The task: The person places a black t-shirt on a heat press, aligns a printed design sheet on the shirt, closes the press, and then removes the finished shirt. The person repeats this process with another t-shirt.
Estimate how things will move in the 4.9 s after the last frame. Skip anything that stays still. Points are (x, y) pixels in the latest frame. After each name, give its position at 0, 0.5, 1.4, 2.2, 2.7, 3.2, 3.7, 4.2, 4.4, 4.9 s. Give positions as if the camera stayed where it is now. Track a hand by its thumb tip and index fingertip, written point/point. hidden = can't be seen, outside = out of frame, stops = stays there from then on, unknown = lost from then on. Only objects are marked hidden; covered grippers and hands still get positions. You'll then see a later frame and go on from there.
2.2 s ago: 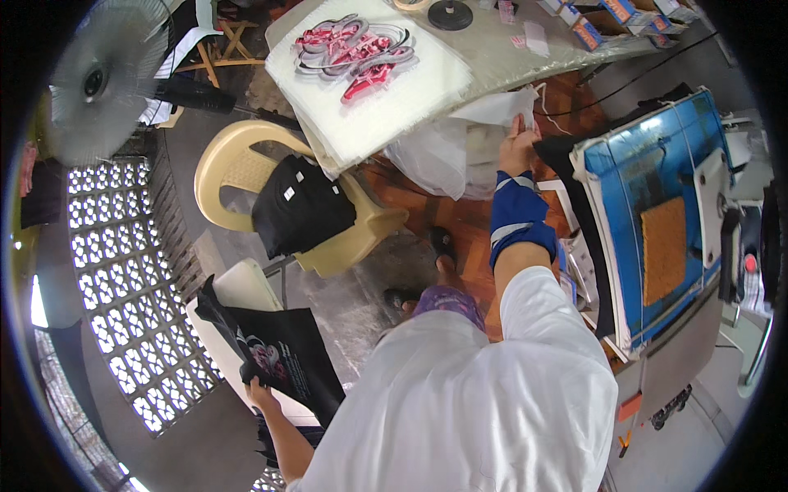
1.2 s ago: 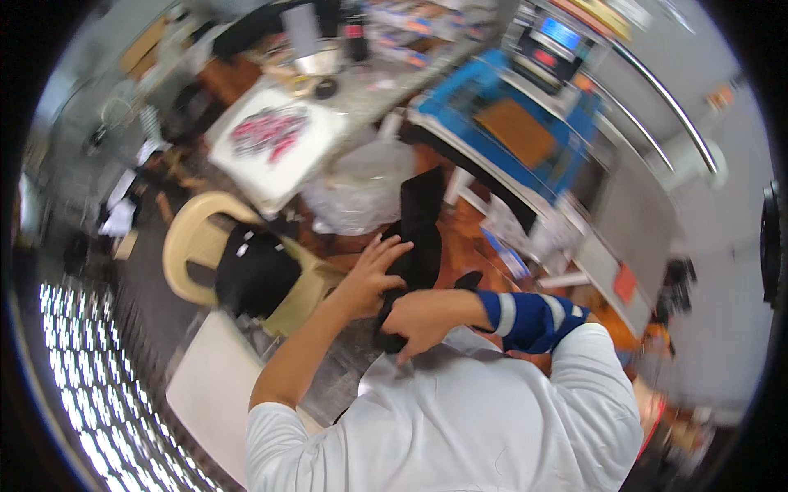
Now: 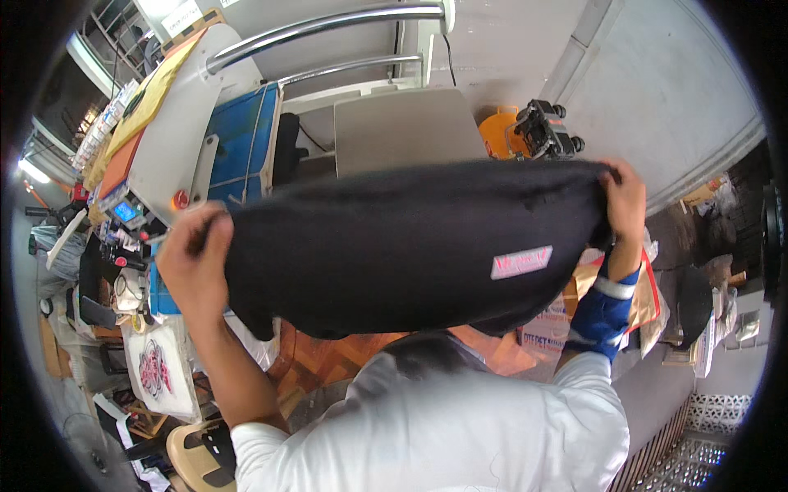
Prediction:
black t-shirt: (412, 252) (409, 203) (353, 200) stops
black t-shirt: (286, 150) (286, 150) (286, 150) (286, 150) (286, 150) (286, 150) (286, 150) (286, 150) (286, 150) (218, 227)
blue and white heat press head: (197, 166) (197, 166) (197, 166) (200, 190) (268, 188) (391, 124) (432, 121) (423, 142) (397, 136) (397, 136)
small clear transfer film: (521, 262) (521, 262) (425, 106) (508, 98) (317, 296) hidden hidden hidden hidden hidden
left hand: (228, 223)/(219, 209) (305, 111)/(304, 115) (170, 230)/(165, 231) (190, 254)/(161, 250) (280, 280)/(272, 268) (233, 342)/(237, 342) (210, 318)/(222, 311) (182, 288)/(200, 286) (186, 236)/(211, 240) (179, 172)/(189, 165)
right hand: (601, 175)/(598, 165) (482, 100)/(482, 104) (424, 122)/(414, 115) (510, 96)/(513, 89) (333, 253)/(325, 243) (457, 130)/(499, 112) (521, 131)/(554, 115) (521, 145)/(554, 129) (502, 174)/(534, 157) (222, 164)/(229, 173)

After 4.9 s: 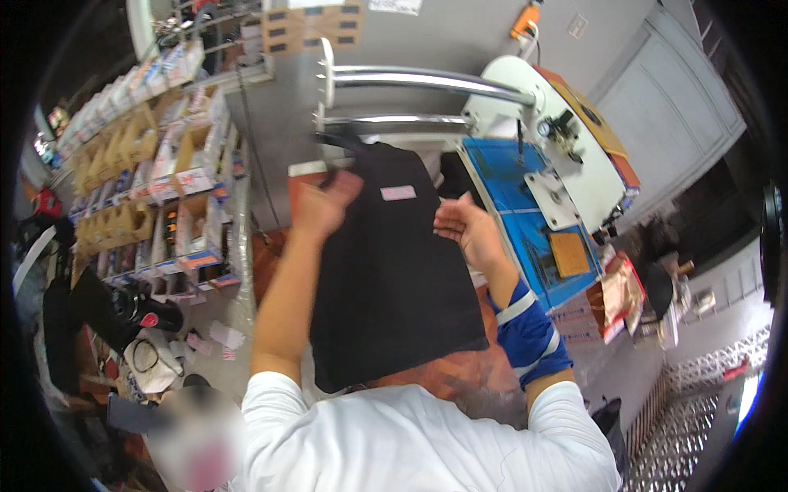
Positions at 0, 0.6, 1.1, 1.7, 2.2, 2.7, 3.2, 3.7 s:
black t-shirt: (388, 271) (585, 369) (505, 384) (409, 369) (405, 359) (398, 354) (392, 250) (373, 256)
left hand: (348, 193)/(354, 186) (538, 309)/(549, 303) (423, 433)/(422, 428) (333, 420)/(327, 404) (299, 390)/(292, 384) (283, 385)/(284, 374) (227, 192)/(220, 193) (259, 170)/(256, 174)
right hand: (464, 200)/(443, 210) (716, 382)/(722, 356) (607, 350)/(605, 343) (527, 327)/(528, 321) (510, 316)/(511, 308) (523, 310)/(516, 303) (509, 165)/(515, 163) (443, 157)/(444, 161)

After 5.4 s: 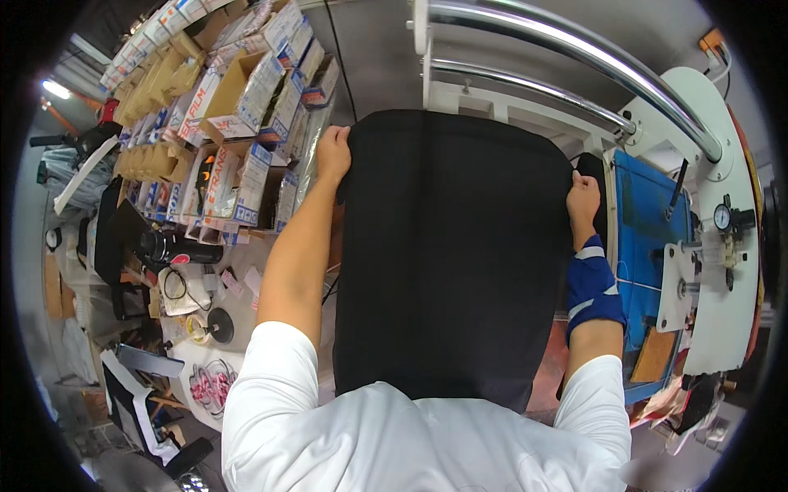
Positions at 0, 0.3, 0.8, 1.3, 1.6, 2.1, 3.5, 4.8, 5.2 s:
black t-shirt: (446, 252) (446, 248) (449, 258) (445, 267) (444, 259) (441, 277) (452, 256) (447, 244) (448, 248)
left hand: (344, 127)/(342, 132) (345, 120)/(341, 125) (452, 137)/(457, 129) (373, 227)/(378, 214) (324, 227)/(326, 222) (308, 311)/(318, 306) (347, 309)/(355, 312) (344, 130)/(333, 131) (355, 142)/(342, 139)
right hand: (572, 171)/(574, 182) (573, 165)/(577, 175) (468, 146)/(475, 132) (522, 298)/(542, 275) (535, 329)/(537, 320) (543, 341)/(537, 340) (535, 332)/(525, 331) (572, 176)/(570, 181) (559, 184)/(560, 187)

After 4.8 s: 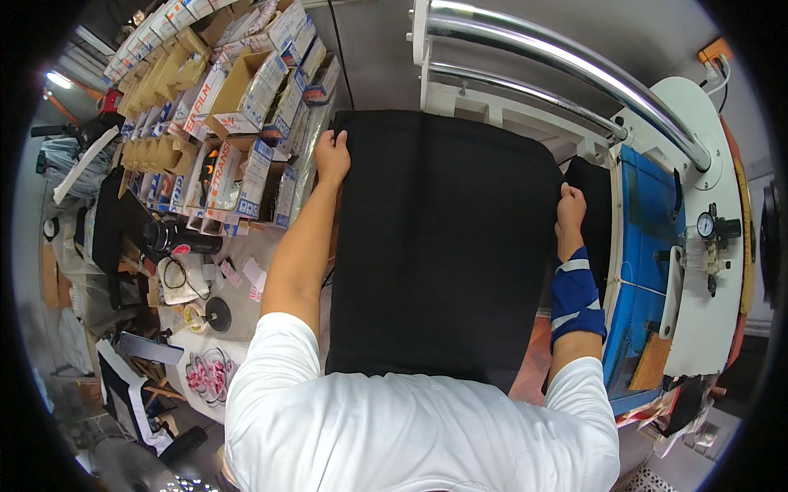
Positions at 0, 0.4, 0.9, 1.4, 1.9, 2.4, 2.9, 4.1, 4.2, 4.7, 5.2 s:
black t-shirt: (441, 244) (441, 247) (436, 264) (441, 277) (441, 262) stops
printed microscope design sheet: (211, 375) (211, 375) (211, 375) (211, 375) (211, 375) (222, 380) (223, 378) (216, 373) (217, 375) (221, 375) (139, 421)
left hand: (344, 131)/(333, 131) (354, 143)/(342, 140) (328, 315)/(337, 313) (317, 315)/(326, 312) (337, 313)/(352, 312) (263, 346)/(249, 344) (262, 344)/(250, 340) (205, 387)/(210, 385) (207, 387)/(211, 386) (192, 399)/(200, 385) (180, 466)/(175, 447)
right hand: (564, 182)/(562, 187) (551, 189)/(552, 192) (532, 336)/(526, 333) (542, 341)/(533, 337) (515, 344)/(512, 331) (463, 372)/(464, 359) (461, 375)/(464, 362) (453, 372)/(455, 361) (452, 373)/(454, 362) (442, 378)/(444, 367) (331, 431)/(326, 404)

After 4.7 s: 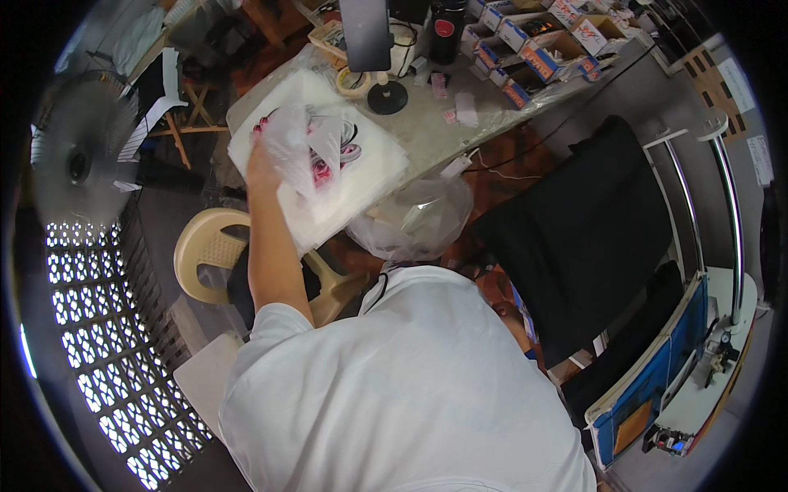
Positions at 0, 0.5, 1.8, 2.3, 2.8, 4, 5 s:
black t-shirt: (581, 234) (581, 234) (581, 234) (581, 234) (577, 235) (603, 231) (603, 231)
printed microscope design sheet: (293, 150) (299, 28) (589, 231) stops
left hand: (249, 138)/(264, 138) (315, 104)/(331, 88) (563, 209)/(580, 193) (609, 181)/(619, 172) (485, 186)/(479, 189) (587, 165)/(591, 161) (587, 165)/(594, 159)
right hand: (498, 319)/(501, 312) (512, 257)/(504, 235) (594, 292)/(611, 287) (597, 304)/(611, 304) (572, 350)/(565, 344) (597, 308)/(609, 307) (598, 292)/(616, 287)

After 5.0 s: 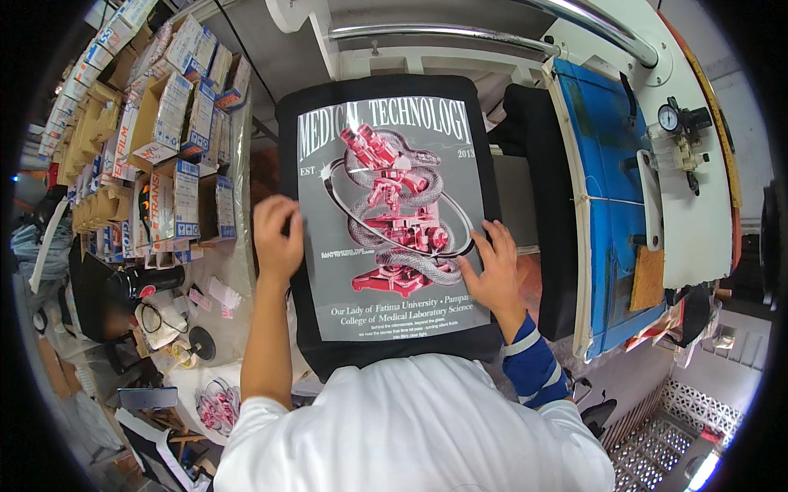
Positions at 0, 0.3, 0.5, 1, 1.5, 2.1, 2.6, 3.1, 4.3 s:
left hand: (302, 215)/(298, 201) (321, 255)/(312, 230) (320, 255)/(313, 229) (316, 254)/(310, 228) (323, 254)/(314, 230) (307, 234)/(303, 216) (270, 135)/(274, 139) (266, 142)/(265, 127) (320, 274)/(316, 256)
right hand: (462, 262)/(474, 233) (464, 259)/(475, 231) (464, 258)/(475, 231) (465, 258)/(474, 232) (471, 256)/(477, 231) (482, 217)/(486, 206) (484, 109)/(479, 110) (503, 108)/(500, 110) (467, 262)/(473, 240)

